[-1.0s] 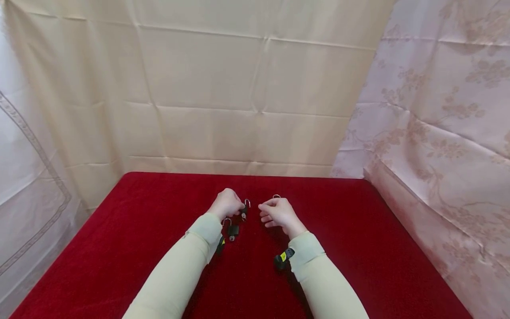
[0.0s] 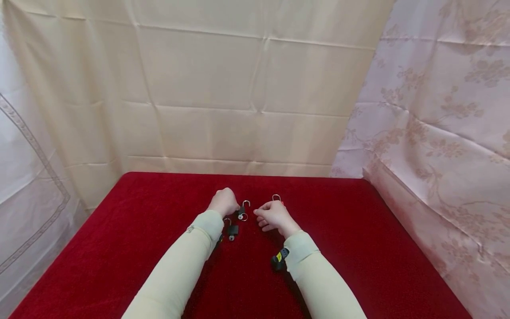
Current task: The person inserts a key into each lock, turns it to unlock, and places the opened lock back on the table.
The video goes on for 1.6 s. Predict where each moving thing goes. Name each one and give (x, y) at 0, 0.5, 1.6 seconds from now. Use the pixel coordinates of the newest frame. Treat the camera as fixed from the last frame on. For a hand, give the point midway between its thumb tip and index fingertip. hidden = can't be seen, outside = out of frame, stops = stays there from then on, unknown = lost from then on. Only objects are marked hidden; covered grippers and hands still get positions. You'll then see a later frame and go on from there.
left hand: (237, 209) (241, 190) (241, 183)
right hand: (256, 213) (265, 201) (293, 193)

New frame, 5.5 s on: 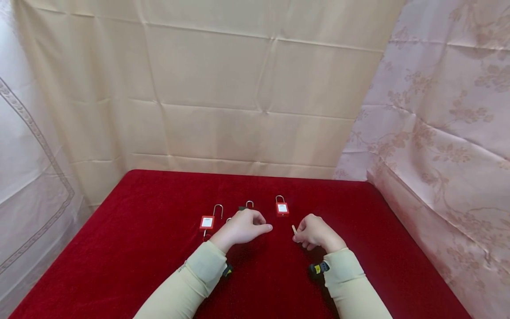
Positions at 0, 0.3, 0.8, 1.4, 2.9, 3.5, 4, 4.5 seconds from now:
silver key: (294, 230) (294, 228) (294, 215) (293, 203) (312, 197) (314, 201) stops
left hand: (270, 227) (269, 227) (267, 219) (261, 209) (276, 205) (281, 206) (282, 210) (284, 209)
right hand: (296, 239) (296, 239) (295, 223) (293, 211) (310, 203) (313, 207) stops

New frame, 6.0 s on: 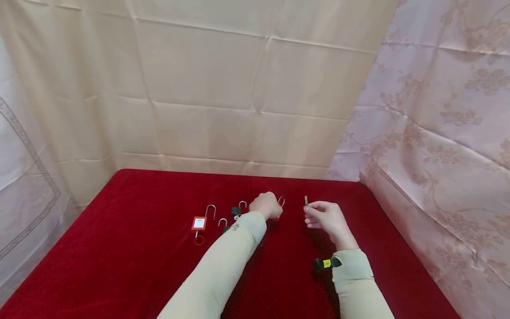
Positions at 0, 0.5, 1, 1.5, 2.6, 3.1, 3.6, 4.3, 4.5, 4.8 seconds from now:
red padlock with white label: (280, 205) (278, 198) (273, 192) (265, 197) (257, 196) (256, 195) (256, 195) (258, 199) stops
silver key: (306, 204) (303, 199) (296, 197) (290, 200) (273, 210) (258, 220) (256, 222) (257, 219) stops
left hand: (277, 213) (277, 199) (272, 192) (264, 197) (256, 195) (255, 195) (255, 195) (257, 198) stops
right hand: (306, 209) (301, 206) (295, 205) (289, 208) (272, 219) (259, 229) (256, 231) (258, 227) stops

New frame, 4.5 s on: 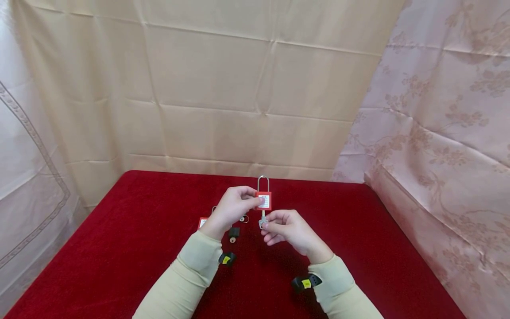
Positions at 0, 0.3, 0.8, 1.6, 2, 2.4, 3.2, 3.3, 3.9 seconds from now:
right hand: (264, 227) (264, 225) (266, 220) (265, 216) (265, 215) (266, 214) (270, 216) (269, 216) (283, 199)

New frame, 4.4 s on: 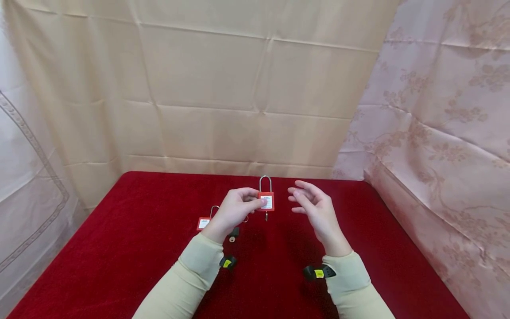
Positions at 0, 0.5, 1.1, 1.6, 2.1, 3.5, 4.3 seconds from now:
red padlock with white label: (266, 200) (274, 209) (279, 215) (280, 216) (282, 217) (284, 223) (283, 223)
silver key: (267, 216) (273, 225) (278, 232) (279, 233) (280, 234) (282, 241) (279, 240)
left hand: (265, 199) (274, 208) (279, 213) (280, 214) (281, 216) (285, 223) (282, 221)
right hand: (295, 188) (289, 191) (286, 198) (286, 199) (288, 198) (294, 195) (292, 197)

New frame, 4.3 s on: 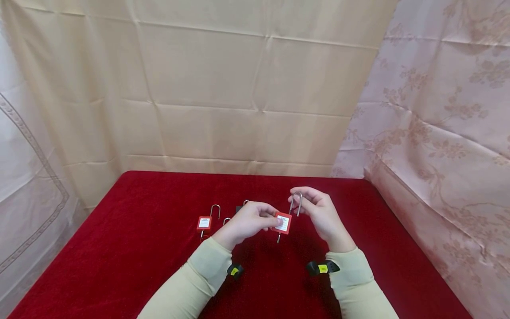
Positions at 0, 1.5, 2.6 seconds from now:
red padlock with white label: (283, 222) (280, 219) (269, 229)
silver key: (279, 238) (278, 236) (268, 241)
left hand: (283, 219) (280, 217) (269, 229)
right hand: (292, 195) (294, 194) (278, 207)

